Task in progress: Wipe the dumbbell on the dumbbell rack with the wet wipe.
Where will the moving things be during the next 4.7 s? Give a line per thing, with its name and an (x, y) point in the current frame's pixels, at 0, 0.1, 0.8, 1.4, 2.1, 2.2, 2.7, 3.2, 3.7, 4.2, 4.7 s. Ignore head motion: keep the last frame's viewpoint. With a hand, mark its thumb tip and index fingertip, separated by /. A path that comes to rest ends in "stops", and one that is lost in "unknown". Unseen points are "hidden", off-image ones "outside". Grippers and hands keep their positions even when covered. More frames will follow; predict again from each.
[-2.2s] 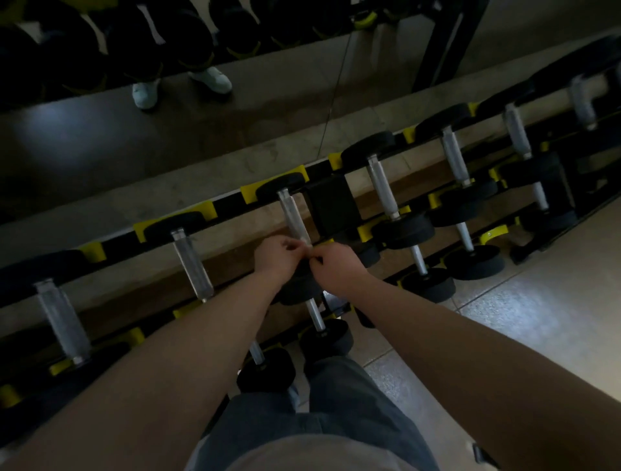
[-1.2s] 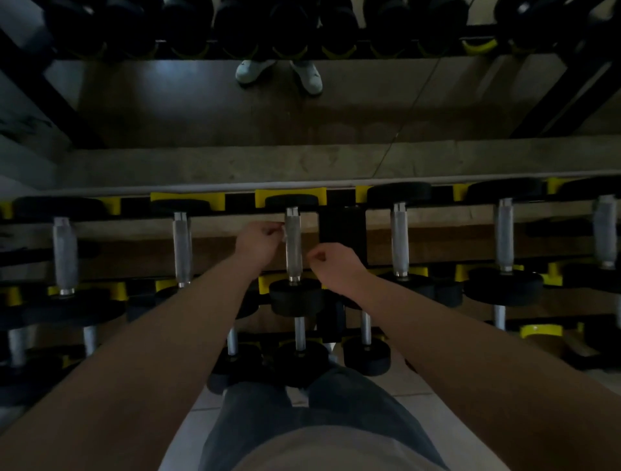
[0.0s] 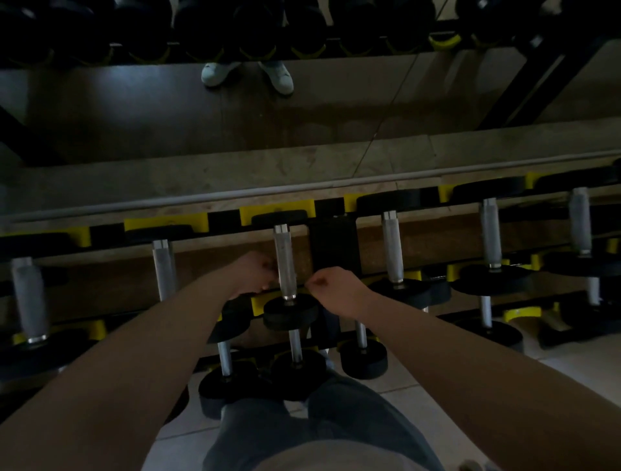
small white wet wipe: hidden hidden (282, 263) (296, 294) (293, 294) (282, 277) (278, 269) (274, 261) (270, 254) (296, 240) (293, 241)
left hand: (273, 275)/(276, 280) (267, 246)/(275, 248) (281, 260)/(277, 260) (293, 290)/(291, 288) (289, 294)/(289, 294) (277, 269)/(276, 270) (271, 271)/(279, 271) (269, 256)/(281, 246) (272, 260)/(274, 257) (281, 258)/(271, 257) (282, 274)/(274, 266)
right hand: (310, 280)/(303, 282) (310, 280)/(302, 278) (296, 280)/(295, 281) (293, 285)/(293, 279) (298, 272)/(291, 259) (298, 270)/(291, 258) (310, 280)/(301, 273) (312, 282)/(303, 277) (309, 275)/(300, 270) (301, 238)/(297, 226) (295, 247)/(286, 246)

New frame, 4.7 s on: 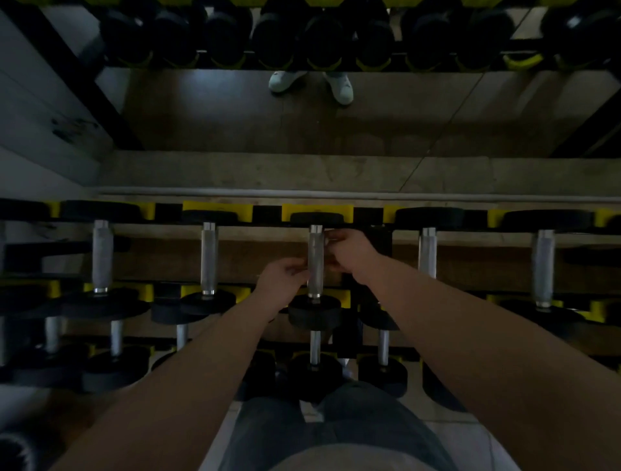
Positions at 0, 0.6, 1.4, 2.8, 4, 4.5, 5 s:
small white wet wipe: (327, 242) (325, 256) (364, 284) (443, 256) hidden (422, 295) (424, 289)
left hand: (311, 272)/(305, 263) (308, 279)/(308, 270) (362, 285)/(361, 283) (425, 280)/(420, 276) (409, 278)/(427, 273) (410, 275)/(424, 269) (403, 275)/(420, 270)
right hand: (328, 248)/(320, 246) (323, 256)/(319, 255) (369, 280)/(375, 273) (447, 256)/(440, 258) (444, 295)/(442, 304) (428, 299)/(427, 300) (435, 290)/(423, 289)

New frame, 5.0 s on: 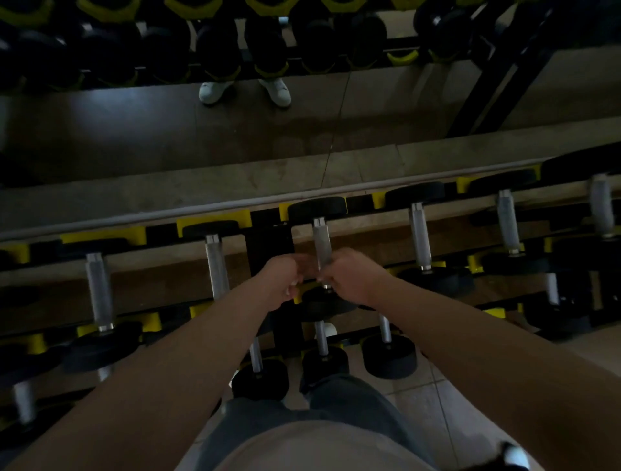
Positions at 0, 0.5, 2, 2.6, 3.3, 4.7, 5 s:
small white wet wipe: (320, 277) hidden hidden (332, 236) (327, 273) hidden hidden
left hand: (299, 267)/(314, 260) (291, 266)/(304, 259) (315, 271)/(326, 260) (314, 270)/(325, 260) (314, 272)/(325, 260) (320, 274)/(325, 280) (309, 245)/(319, 240)
right hand: (328, 276)/(321, 276) (318, 278)/(320, 278) (343, 280)/(338, 281) (340, 245)/(328, 242) (336, 267)/(329, 266) (344, 271)/(334, 253) (351, 276)/(333, 260)

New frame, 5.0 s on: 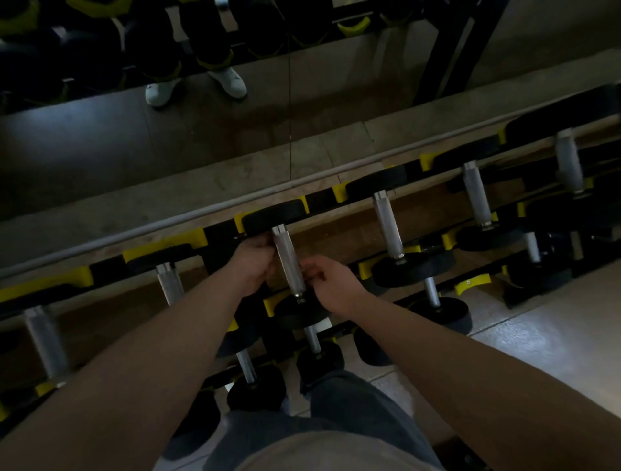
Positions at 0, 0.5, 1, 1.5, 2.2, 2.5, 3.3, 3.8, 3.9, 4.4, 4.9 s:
small white wet wipe: hidden hidden (286, 261) (291, 254) (296, 244) (309, 277) (375, 255) (399, 308) (403, 317) (404, 286) (415, 215)
left hand: (272, 254)/(283, 246) (279, 262)/(287, 264) (285, 261)/(295, 262) (296, 273)/(291, 268) (295, 278)/(295, 274) (297, 272)/(287, 273) (339, 255)/(340, 254) (405, 328)/(398, 315) (406, 333)/(402, 319) (404, 286)/(398, 283) (392, 235)/(385, 230)
right hand: (320, 282)/(299, 268) (319, 281)/(299, 268) (287, 264)/(284, 256) (312, 279)/(311, 284) (299, 244)/(295, 245) (308, 277)/(317, 282) (377, 263)/(370, 249) (397, 306)/(396, 307) (406, 313)/(406, 313) (416, 283)/(409, 283) (423, 214)/(418, 205)

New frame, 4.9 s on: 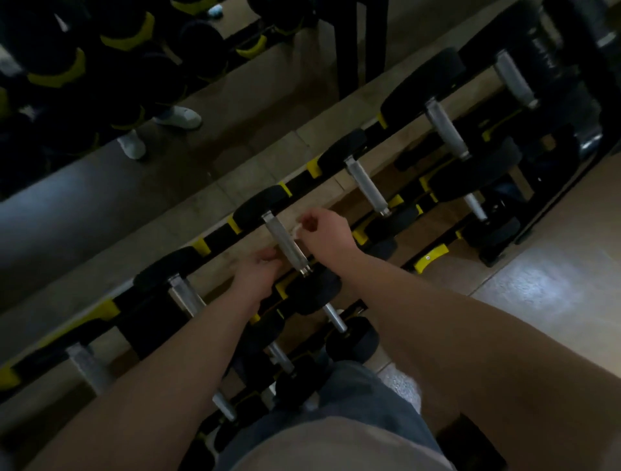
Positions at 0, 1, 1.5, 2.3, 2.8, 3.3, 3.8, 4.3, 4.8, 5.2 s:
small white wet wipe: (297, 230) (285, 256) (275, 240) (300, 255) (296, 247) (293, 239) (295, 239) (297, 240) (280, 248) (266, 226)
left hand: (282, 255)/(279, 250) (277, 254)/(276, 246) (279, 247)/(280, 242) (281, 255)/(282, 245) (278, 253)/(281, 246) (281, 254)/(283, 244) (278, 255)/(282, 244) (275, 258)/(279, 246) (274, 246)/(279, 247) (267, 228)/(268, 225)
right hand: (304, 227)/(298, 219) (289, 254)/(293, 255) (282, 234)/(284, 234) (304, 252)/(312, 260) (311, 255)/(317, 259) (291, 247)/(296, 253) (296, 261)/(300, 262) (291, 244)/(304, 256) (280, 250)/(280, 257) (303, 241)/(296, 237)

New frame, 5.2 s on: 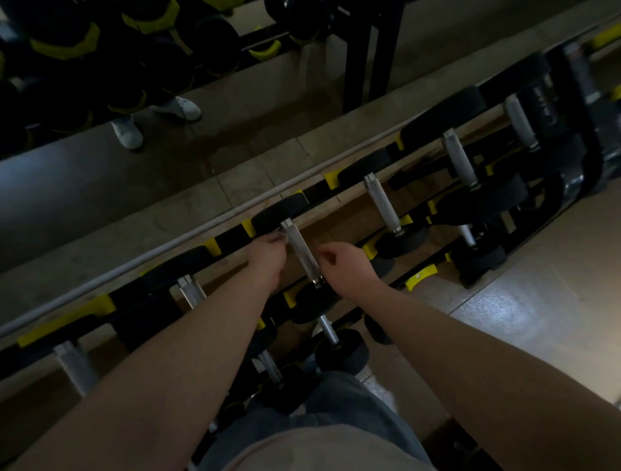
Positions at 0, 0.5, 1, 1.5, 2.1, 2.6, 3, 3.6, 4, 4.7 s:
small white wet wipe: (283, 233) (288, 256) (300, 250) (296, 264) hidden hidden hidden hidden hidden hidden
left hand: (285, 234)/(285, 231) (298, 255)/(291, 252) (302, 245)/(298, 247) (296, 261)/(299, 264) (290, 262)/(297, 256) (290, 261)/(297, 258) (305, 279)/(312, 281) (298, 262)/(303, 262) (308, 279)/(316, 280) (296, 252)/(300, 251)
right hand: (324, 252)/(315, 247) (331, 259)/(318, 255) (330, 261)/(317, 260) (330, 261)/(318, 260) (332, 259)/(318, 262) (332, 259)/(318, 261) (337, 263)/(319, 261) (338, 263)/(318, 260) (339, 264)/(318, 260) (300, 255)/(291, 250)

